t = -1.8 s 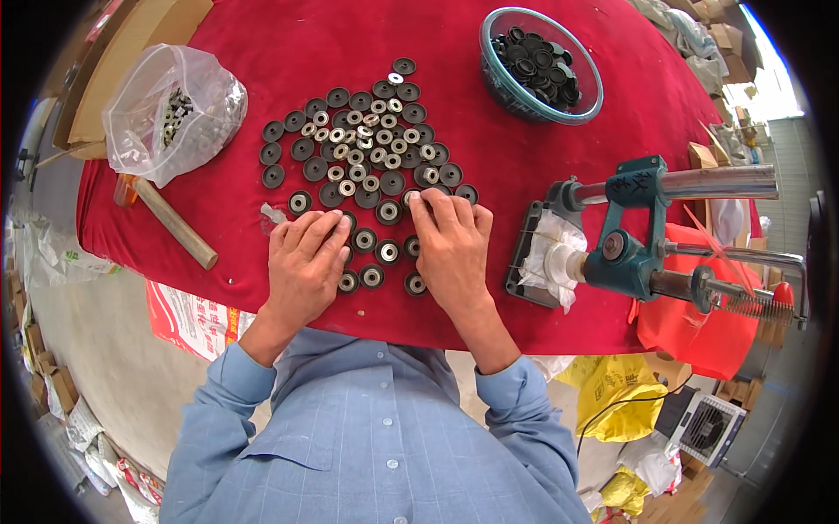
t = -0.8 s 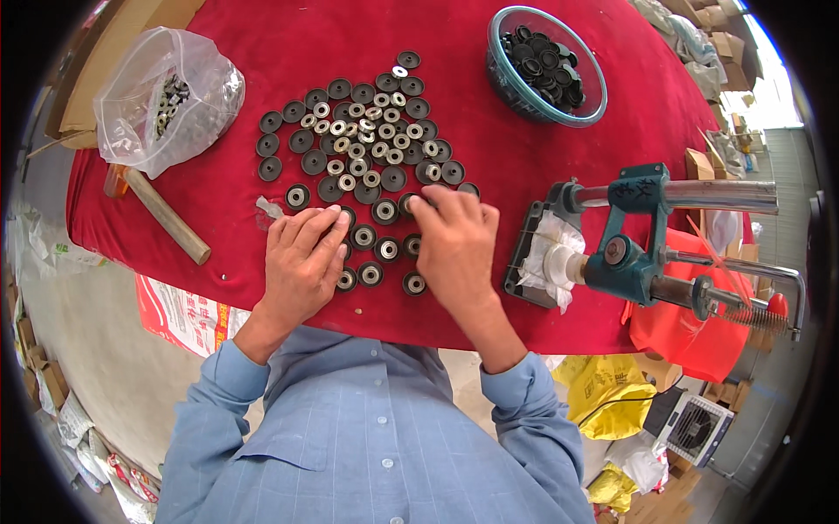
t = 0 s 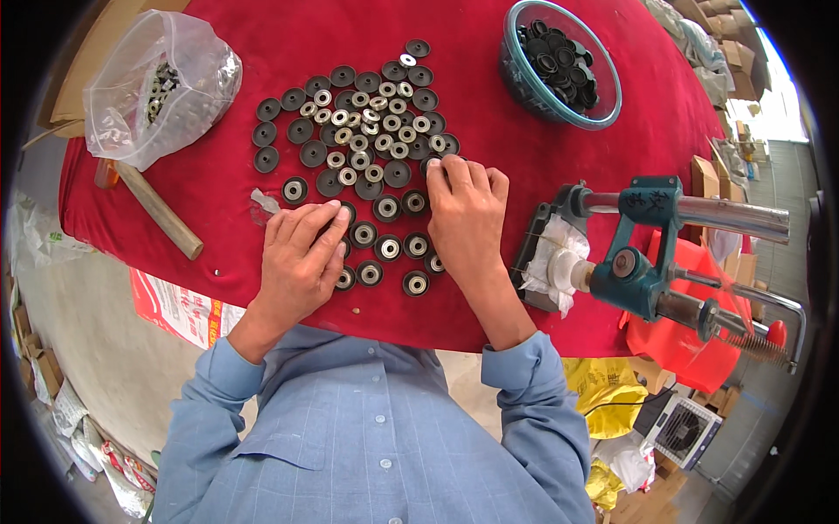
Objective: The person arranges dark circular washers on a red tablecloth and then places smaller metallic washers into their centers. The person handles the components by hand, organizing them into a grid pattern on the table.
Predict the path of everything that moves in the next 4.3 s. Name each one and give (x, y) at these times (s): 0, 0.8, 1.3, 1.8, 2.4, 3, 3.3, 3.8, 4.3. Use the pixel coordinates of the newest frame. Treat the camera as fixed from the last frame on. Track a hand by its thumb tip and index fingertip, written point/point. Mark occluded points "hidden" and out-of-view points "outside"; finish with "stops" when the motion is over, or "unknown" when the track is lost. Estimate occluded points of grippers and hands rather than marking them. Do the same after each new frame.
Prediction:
small metal washer: hidden (375, 173) (421, 175) (456, 217) (454, 220) (454, 213) stops
small metal washer: hidden (350, 176) (346, 175) (340, 184) (359, 185) (370, 184) stops
small metal washer: hidden hidden hidden hidden hidden hidden hidden (458, 145) (446, 191)
left hand: (336, 247)/(347, 213) (344, 193)/(350, 168) (343, 183)/(344, 168) (337, 188)/(334, 177) (354, 188)/(358, 173) (364, 198)/(373, 182) (364, 202)/(374, 184) (359, 218)/(370, 188) (362, 214)/(373, 184)
right hand: (439, 190)/(438, 165) (378, 189)/(381, 167) (414, 191)/(425, 169) (453, 229)/(460, 216) (457, 250)/(458, 221) (464, 223)/(468, 205) (448, 171)/(456, 152) (456, 156)/(466, 140) (445, 203)/(451, 189)

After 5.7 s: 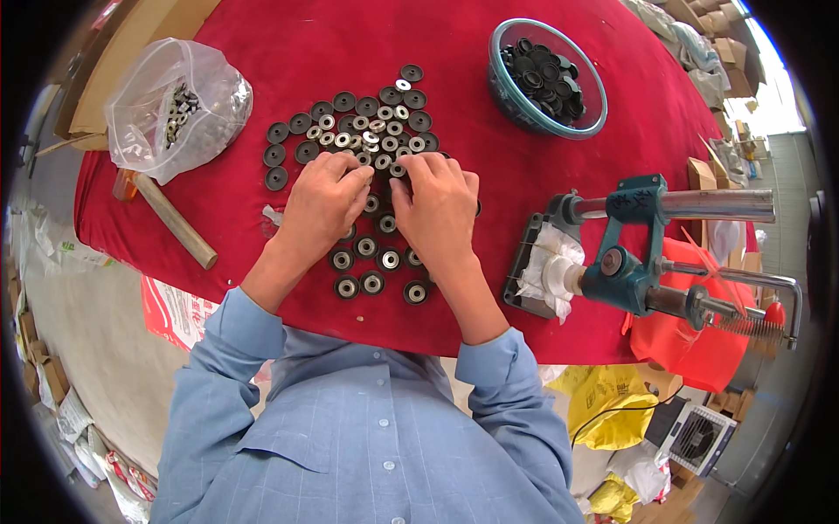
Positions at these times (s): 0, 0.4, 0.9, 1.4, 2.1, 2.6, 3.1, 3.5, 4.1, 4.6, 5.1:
small metal washer: (366, 174) (363, 183) (311, 193) (327, 202) (330, 204) (332, 203) (328, 206) (324, 208) stops
small metal washer: (399, 169) (406, 180) (392, 191) (394, 191) hidden hidden hidden hidden hidden hidden hidden
small metal washer: hidden hidden hidden hidden hidden hidden hidden (344, 162) (277, 177) stops
small metal washer: hidden hidden hidden hidden hidden hidden hidden hidden (370, 140) (331, 179) (324, 183)
left hand: (360, 187)/(369, 168) (357, 192)/(367, 172) (312, 201)/(309, 183) (324, 213)/(327, 202) (324, 225)/(328, 206) (327, 218)/(328, 202) (347, 172)/(352, 150) (342, 171)/(342, 151) (280, 183)/(276, 168) (282, 201)/(283, 180) (278, 202)/(278, 182)
right hand: (397, 184)/(404, 168) (396, 187)/(402, 174) (399, 208)/(393, 192) (404, 210)/(397, 188) (344, 189)/(342, 176) (363, 187)/(364, 176) (361, 216)/(359, 184) (359, 215)/(359, 187) (377, 173)/(368, 165) (339, 181)/(333, 173) (330, 188)/(329, 179)

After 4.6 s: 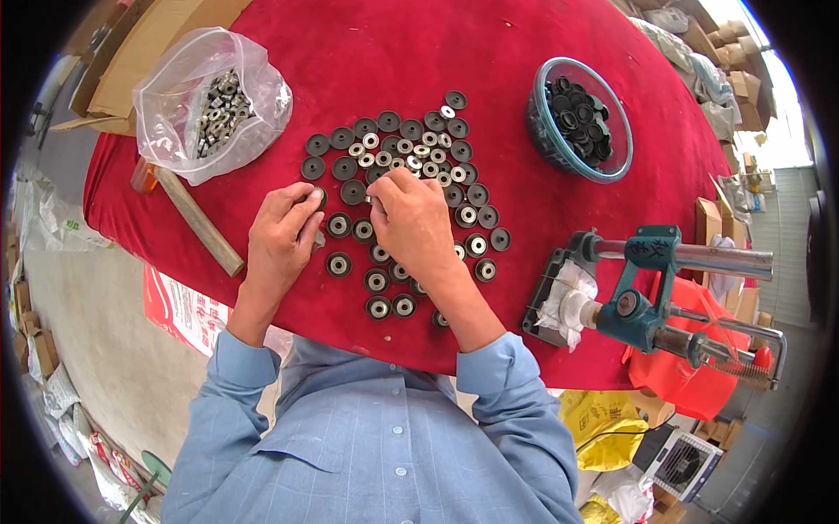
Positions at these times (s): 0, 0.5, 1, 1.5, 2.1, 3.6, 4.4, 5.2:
small metal washer: (372, 199) (363, 201) (346, 189) stops
small metal washer: hidden hidden hidden hidden hidden (412, 168) (503, 237) (489, 212)
right hand: (377, 201)/(374, 192) (367, 206)/(367, 197) (355, 199)/(348, 186) (351, 220)/(347, 191) (439, 211)/(432, 187) (409, 179)/(416, 170) (500, 243)/(510, 236) (492, 216)/(497, 211)

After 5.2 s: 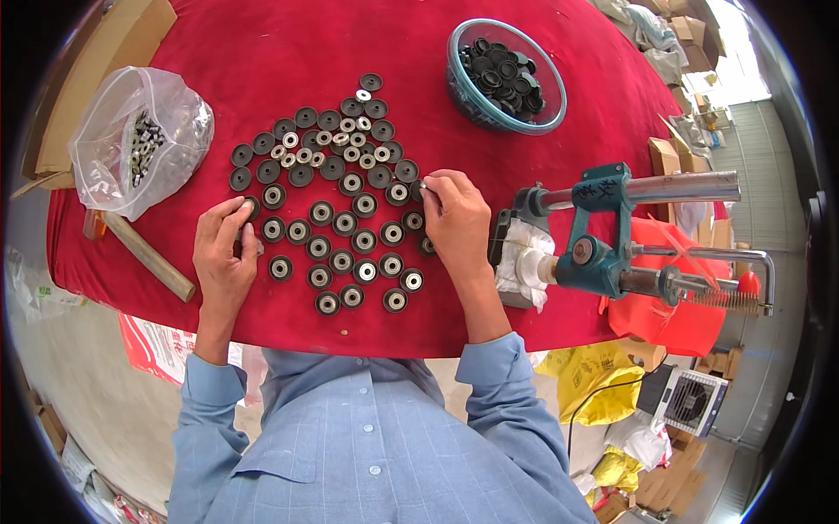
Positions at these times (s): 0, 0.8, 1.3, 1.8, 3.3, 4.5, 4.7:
small metal washer: hidden hidden hidden hidden (368, 164) (377, 178) (377, 178)
small metal washer: hidden hidden hidden hidden (286, 159) (280, 174) (296, 174)
left hand: (241, 226)/(247, 204) (241, 228)/(245, 206) (240, 224)/(245, 202) (239, 225)/(246, 204) (291, 195)/(292, 170) (286, 185)/(280, 172) (297, 186)/(295, 173)
right hand: (426, 189)/(430, 183) (421, 217)/(419, 193) (446, 237)/(440, 212) (441, 247)/(436, 215) (370, 178)/(370, 159) (385, 210)/(381, 181) (388, 207)/(380, 179)

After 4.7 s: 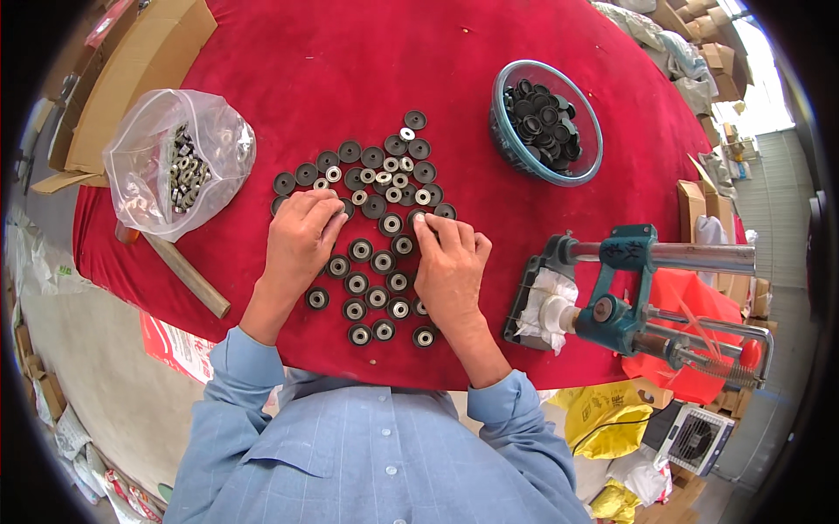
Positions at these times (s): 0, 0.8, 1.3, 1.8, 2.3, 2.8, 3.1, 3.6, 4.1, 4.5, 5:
small metal washer: hidden (422, 196) (484, 220) (446, 211) (446, 215) hidden hidden hidden hidden hidden hidden
small metal washer: hidden (330, 194) (330, 194) (330, 194) (329, 194) (333, 191) (294, 200) (309, 201) (310, 203) (309, 208) hidden
small metal washer: hidden hidden hidden hidden hidden hidden (394, 188) (417, 198) (374, 205) (371, 210) hidden
left hand: (338, 215)/(338, 204) (342, 235)/(348, 210) (335, 241)/(345, 208) (339, 242)/(349, 208) (319, 210)/(328, 186) (330, 197)/(332, 183) (291, 209)/(291, 192) (306, 214)/(313, 199) (306, 223)/(313, 202) (306, 231)/(312, 206) (324, 197)/(324, 182)
right hand: (426, 245)/(421, 217) (419, 201)/(420, 183) (480, 230)/(486, 212) (444, 220)/(450, 210) (454, 251)/(450, 215) (442, 225)/(436, 197) (403, 208)/(393, 186) (411, 211)/(416, 191) (376, 217)/(376, 208) (378, 237)/(376, 208) (362, 208)/(360, 199)

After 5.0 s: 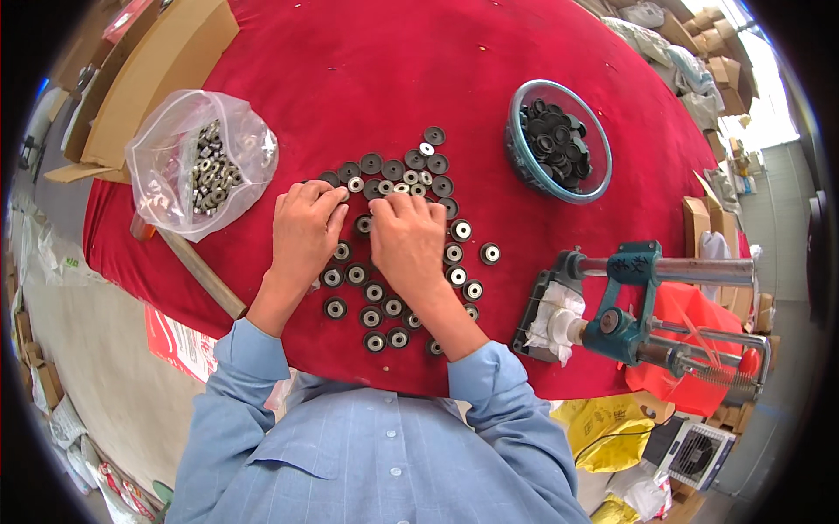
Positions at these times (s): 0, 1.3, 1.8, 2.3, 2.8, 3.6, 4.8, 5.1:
small metal washer: (342, 194) (285, 203) (297, 221) stops
small metal washer: (378, 206) (448, 210) hidden hidden hidden hidden hidden hidden
small metal washer: hidden (417, 191) (417, 191) (419, 194) (423, 212) hidden hidden hidden
small metal washer: hidden (354, 184) (354, 184) (354, 184) (354, 184) (363, 182) (370, 194) (372, 192)
left hand: (342, 208)/(342, 193) (288, 214)/(281, 199) (298, 238)/(298, 219) (296, 247)/(299, 223) (336, 221)/(336, 200) (373, 189)/(372, 173) (363, 219)/(372, 192) (366, 218)/(373, 191)
right hand: (378, 220)/(377, 211) (451, 237)/(446, 211) (439, 210)/(439, 189) (415, 200)/(421, 186) (422, 213)/(426, 205) (426, 224)/(421, 198) (405, 224)/(399, 195) (404, 228)/(399, 198)

